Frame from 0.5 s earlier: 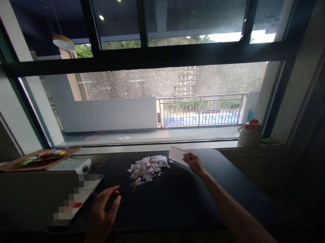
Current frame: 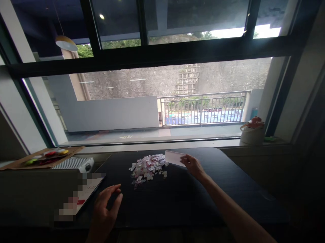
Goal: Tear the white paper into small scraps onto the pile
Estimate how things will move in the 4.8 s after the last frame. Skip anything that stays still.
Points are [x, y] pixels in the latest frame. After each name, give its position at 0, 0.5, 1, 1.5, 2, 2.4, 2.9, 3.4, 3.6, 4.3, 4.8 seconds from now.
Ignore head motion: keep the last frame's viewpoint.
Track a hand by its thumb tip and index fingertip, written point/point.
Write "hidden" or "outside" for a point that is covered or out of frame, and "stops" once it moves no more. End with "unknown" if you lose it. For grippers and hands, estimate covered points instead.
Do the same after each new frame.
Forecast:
white rectangular plastic tray: [176, 159] [178, 164] [184, 175] [176, 176] [183, 179] [189, 178] [184, 178] [186, 187] [188, 187] [188, 189] [185, 195]
right hand: [181, 159]/[180, 160] [183, 163]/[183, 165] [191, 174]/[191, 177] [184, 176]/[184, 178] [191, 178]/[192, 181] [196, 177]/[198, 181] [192, 176]/[191, 179] [194, 182]/[195, 187] [196, 185]/[196, 189] [194, 188]/[194, 190] [193, 194]/[193, 197]

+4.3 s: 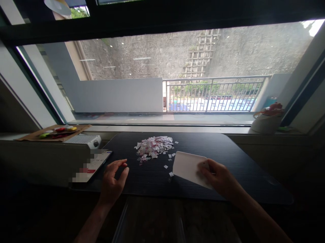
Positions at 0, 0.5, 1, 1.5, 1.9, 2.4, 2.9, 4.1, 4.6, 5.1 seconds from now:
white rectangular plastic tray: [192, 168] [189, 173] [184, 180] [183, 182] [190, 171] [194, 167] [187, 178] [181, 183] [186, 161] [206, 163]
right hand: [199, 168]/[198, 170] [198, 172]/[196, 175] [194, 178]/[192, 179] [194, 179]/[192, 181] [200, 171]/[199, 175] [201, 168]/[201, 171] [196, 177]/[195, 179] [190, 179]/[187, 180] [193, 163]/[191, 164] [216, 163]/[215, 165]

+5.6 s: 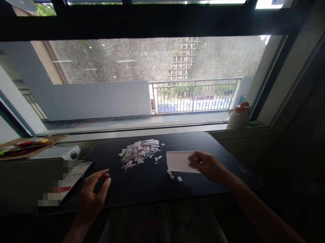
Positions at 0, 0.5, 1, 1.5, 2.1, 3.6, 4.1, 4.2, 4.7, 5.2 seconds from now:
white rectangular plastic tray: [183, 161] [197, 167] [199, 177] [199, 178] [192, 174] [172, 153] [173, 152] [182, 154] [192, 159] [194, 163]
left hand: [109, 177]/[108, 172] [140, 203]/[146, 192] [136, 206]/[145, 194] [136, 207]/[144, 194] [136, 206]/[145, 194] [131, 214]/[140, 201] [133, 214]/[141, 200] [132, 215]/[141, 200] [131, 216]/[140, 202] [132, 217]/[140, 201]
right hand: [192, 160]/[192, 164] [203, 166]/[205, 168] [207, 176]/[206, 175] [207, 177]/[206, 176] [200, 171]/[198, 170] [177, 152]/[177, 154] [181, 150]/[181, 153] [187, 152]/[186, 155] [200, 158]/[197, 158] [204, 160]/[199, 155]

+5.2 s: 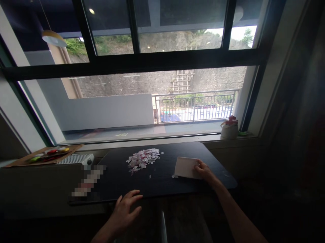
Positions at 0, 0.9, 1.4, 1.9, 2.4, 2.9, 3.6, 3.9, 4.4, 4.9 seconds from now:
white rectangular plastic tray: [188, 168] [187, 174] [187, 174] [180, 165] [157, 172] [154, 180] [155, 182] [166, 153] [168, 157] [163, 158]
right hand: [195, 166]/[192, 162] [194, 172]/[191, 171] [194, 172]/[191, 170] [185, 165]/[184, 165] [164, 169]/[164, 170] [160, 177]/[160, 177] [163, 174]/[162, 174] [167, 155]/[167, 153] [174, 158]/[171, 158] [171, 161]/[168, 161]

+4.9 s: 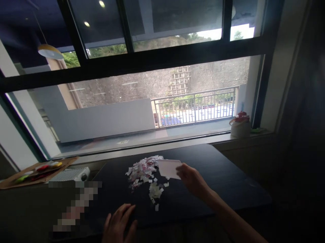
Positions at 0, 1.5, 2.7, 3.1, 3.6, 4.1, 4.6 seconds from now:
white rectangular plastic tray: [170, 169] [181, 199] [202, 188] [208, 187] [198, 190] [205, 194] [204, 195]
right hand: [180, 173]/[176, 172] [192, 202]/[190, 203] [212, 193]/[209, 192] [218, 193]/[216, 191] [208, 192]/[204, 189] [216, 197]/[212, 193] [214, 197]/[212, 196]

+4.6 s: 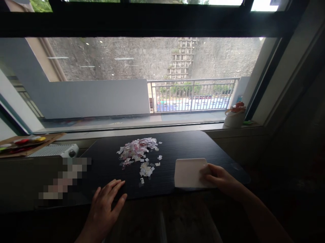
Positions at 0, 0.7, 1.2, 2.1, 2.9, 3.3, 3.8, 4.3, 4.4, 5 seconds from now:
white rectangular plastic tray: [192, 173] [157, 173] [158, 179] [169, 175] [162, 179] [168, 174] [170, 176] [186, 176] stops
right hand: [201, 176]/[199, 175] [166, 175]/[166, 175] [167, 180]/[165, 180] [177, 178]/[175, 179] [172, 181]/[168, 180] [177, 178]/[173, 177] [178, 180]/[175, 180] [193, 180]/[191, 179] [196, 177]/[195, 175] [195, 176]/[193, 174]

